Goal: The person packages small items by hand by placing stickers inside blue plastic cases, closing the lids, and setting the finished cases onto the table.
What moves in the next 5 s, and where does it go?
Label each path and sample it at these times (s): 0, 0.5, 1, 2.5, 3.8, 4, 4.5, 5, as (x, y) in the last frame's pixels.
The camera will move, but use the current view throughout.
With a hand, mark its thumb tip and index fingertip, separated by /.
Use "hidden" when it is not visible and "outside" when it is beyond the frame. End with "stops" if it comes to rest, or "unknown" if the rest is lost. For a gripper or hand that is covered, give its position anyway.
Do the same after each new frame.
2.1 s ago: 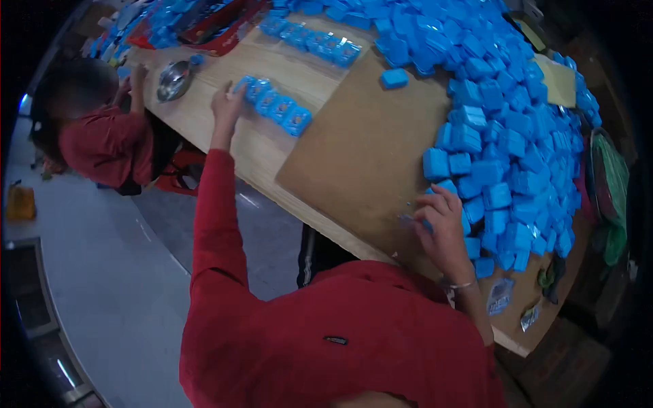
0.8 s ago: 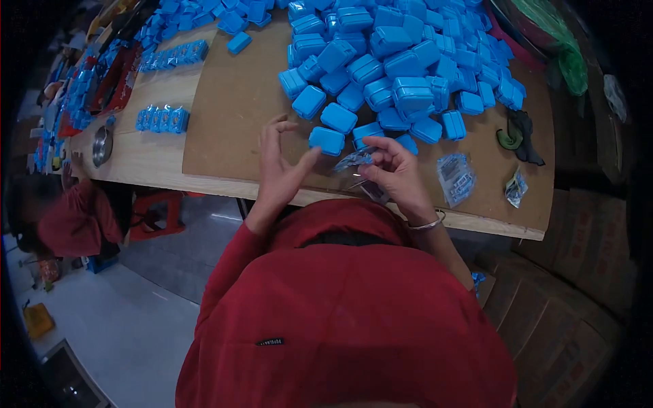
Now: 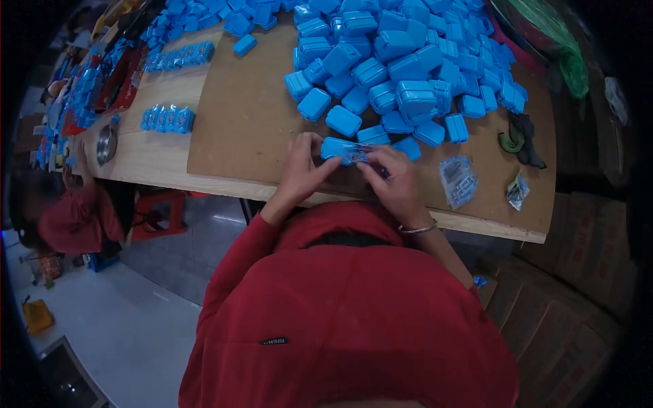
blue plastic case: (338, 150) (322, 154) (317, 162) (318, 163) (306, 147) (268, 142) (232, 139) (130, 118)
clear printed plastic sleeve: (355, 155) (356, 154) (353, 153) (337, 149) (306, 151) (269, 144) (231, 139) (130, 118)
stack of printed plastic sleeves: (375, 188) (375, 188) (375, 188) (375, 188) (375, 188) (375, 188) (383, 183) (306, 164)
left hand: (334, 158)/(320, 140) (310, 157)/(311, 141) (309, 171)/(304, 149) (311, 173)/(319, 137) (295, 154)/(297, 139) (267, 143)/(264, 137) (242, 147)/(227, 132) (136, 119)/(130, 117)
right hand: (364, 166)/(368, 161) (351, 167)/(351, 159) (353, 167)/(351, 160) (342, 153)/(354, 124) (327, 180)/(332, 115) (417, 156)/(419, 153) (394, 188)/(403, 181) (305, 166)/(299, 152)

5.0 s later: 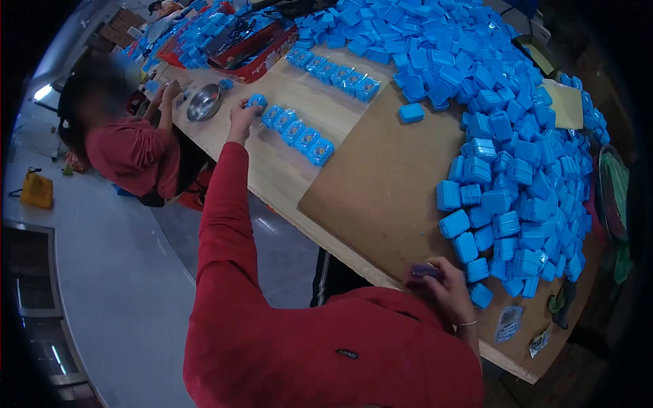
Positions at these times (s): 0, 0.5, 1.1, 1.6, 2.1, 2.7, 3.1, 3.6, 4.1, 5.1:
blue plastic case: (448, 195) (448, 195) (448, 195) (448, 195) (448, 195) (450, 196) (412, 203) (416, 214) (423, 239) (425, 238)
clear printed plastic sleeve: hidden hidden (431, 248) (427, 244) (448, 248) (489, 242) (475, 228) (452, 238) (470, 251) (464, 254)
stack of printed plastic sleeves: (424, 272) (415, 267) stops
clear printed plastic sleeve: hidden hidden (417, 257) (380, 227) stops
left hand: (261, 107)/(254, 99) (343, 176)/(337, 152) (418, 249)/(417, 246) (414, 252)/(408, 242) (439, 249)/(418, 255) (451, 210)/(455, 189) (424, 207)/(416, 194) (426, 221)/(421, 204) (432, 253)/(431, 232) (433, 250)/(430, 229)
right hand: (428, 279)/(429, 264) (436, 256)/(438, 253) (439, 256)/(439, 252) (436, 256)/(436, 252) (459, 252)/(459, 253) (482, 255)/(482, 249) (469, 239)/(469, 244) (453, 260)/(460, 255) (467, 258)/(464, 245) (457, 265)/(455, 253)

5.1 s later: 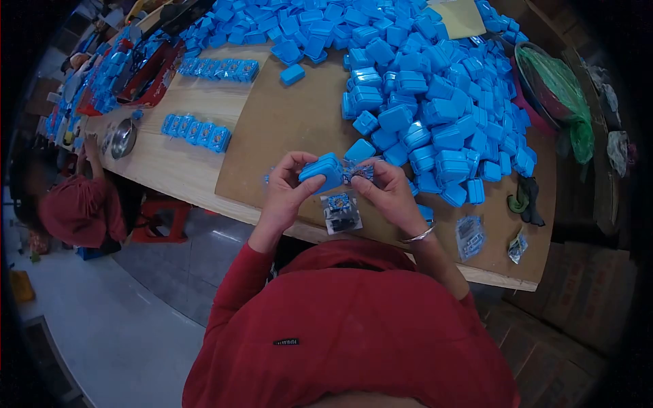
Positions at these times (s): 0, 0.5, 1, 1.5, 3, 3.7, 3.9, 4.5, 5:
blue plastic case: (321, 173) (321, 185) (316, 180) (316, 181) (344, 182) (312, 188) (297, 185) (156, 146) (160, 127)
clear printed plastic sleeve: (358, 171) (356, 176) (351, 176) (347, 177) (346, 180) (307, 188) (290, 187) (148, 147) (153, 125)
clear printed plastic sleeve: (267, 180) (267, 180) (267, 180) (267, 180) (267, 180) (267, 180) (267, 180) (274, 186) (285, 185)
left hand: (322, 178)/(314, 160) (327, 199)/(319, 171) (322, 200)/(316, 166) (323, 201)/(317, 170) (339, 184)/(330, 155) (310, 201)/(301, 170) (298, 198)/(287, 171) (153, 148)/(150, 150) (154, 129)/(158, 128)
right hand: (354, 183)/(350, 174) (353, 186)/(347, 177) (351, 191)/(347, 177) (351, 191)/(347, 179) (339, 204)/(362, 135) (313, 209)/(319, 151) (300, 206)/(301, 148) (267, 186)/(261, 147) (213, 157)/(202, 127)

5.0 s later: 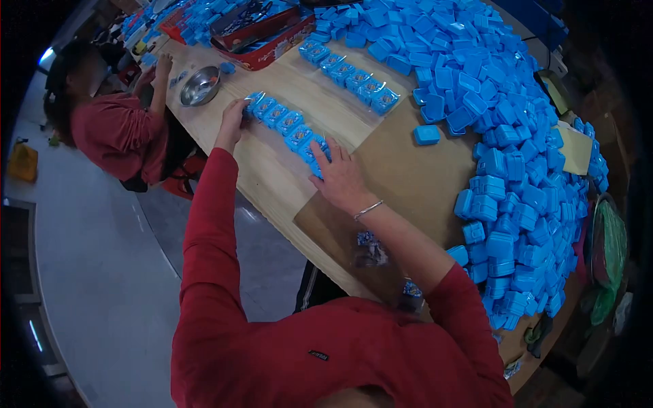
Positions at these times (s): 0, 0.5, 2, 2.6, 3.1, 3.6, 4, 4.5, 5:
blue plastic case: hidden hidden hidden (466, 203) (466, 203) (466, 203) (457, 219) (444, 234) (453, 269)
clear printed plastic sleeve: hidden hidden (372, 240) (402, 240) (441, 249) (492, 268) (510, 255) (492, 281) (502, 296)
left hand: (246, 101)/(250, 101) (323, 68)/(306, 36) (363, 194)/(367, 155) (393, 242)/(386, 241) (430, 253)/(424, 255) (472, 239)/(470, 227) (474, 230)/(474, 210) (459, 254)/(461, 230) (463, 301)/(470, 271)
right hand: (312, 181)/(316, 142) (363, 114)/(367, 83) (382, 235)/(386, 228) (409, 243)/(416, 235) (449, 252)/(450, 251) (493, 277)/(492, 276) (509, 265)/(513, 263) (485, 293)/(488, 284) (498, 304)/(496, 294)

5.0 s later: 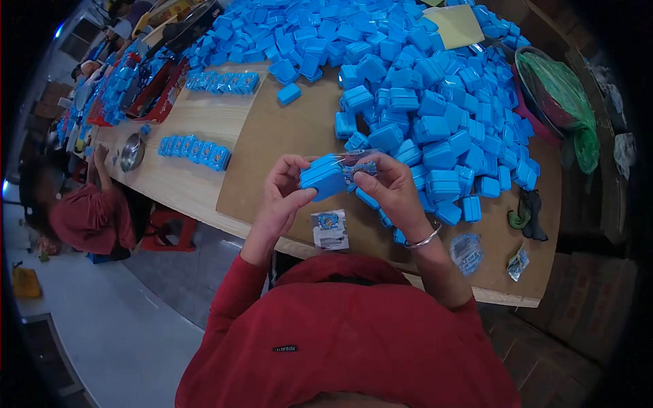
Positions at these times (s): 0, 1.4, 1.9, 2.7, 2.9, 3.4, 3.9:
blue plastic case: (323, 177) (326, 173) (337, 178) (321, 194) (310, 195) (254, 191) (145, 149)
clear printed plastic sleeve: (359, 168) (352, 162) (342, 175) (306, 196) (288, 201) (231, 197) (144, 149)
left hand: (314, 192)/(307, 163) (319, 185)/(309, 165) (336, 183)/(344, 155) (322, 203)/(319, 184) (324, 197)/(314, 168) (267, 192)/(261, 184) (146, 148)/(144, 152)
right hand: (356, 177)/(351, 170) (352, 192)/(362, 184) (327, 200)/(354, 131) (322, 220)/(337, 152) (320, 219)/(330, 150) (304, 221)/(298, 171) (312, 213)/(314, 208)

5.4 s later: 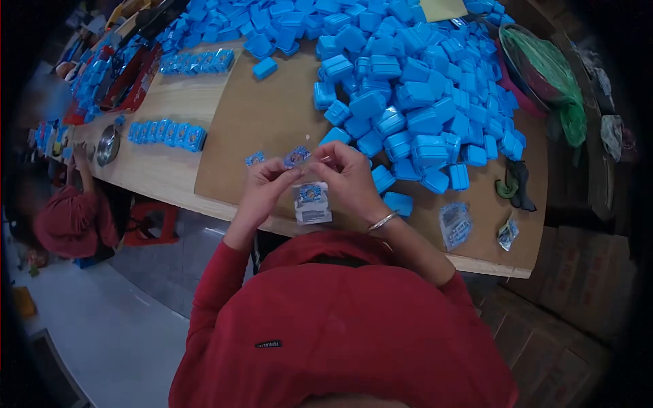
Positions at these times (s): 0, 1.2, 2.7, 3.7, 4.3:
blue plastic case: (335, 139) (335, 139) (331, 185) (351, 193) (359, 193)
clear printed plastic sleeve: (299, 159) (365, 174) (360, 170) (360, 182) (363, 192)
left hand: (299, 171)/(298, 174) (358, 187)/(357, 179) (326, 196)/(317, 171) (347, 201)/(348, 161) (348, 211)/(348, 194)
right hand: (314, 164)/(316, 164) (382, 180)/(378, 178) (361, 181)/(358, 177) (345, 221)/(371, 141) (353, 215)/(381, 148)

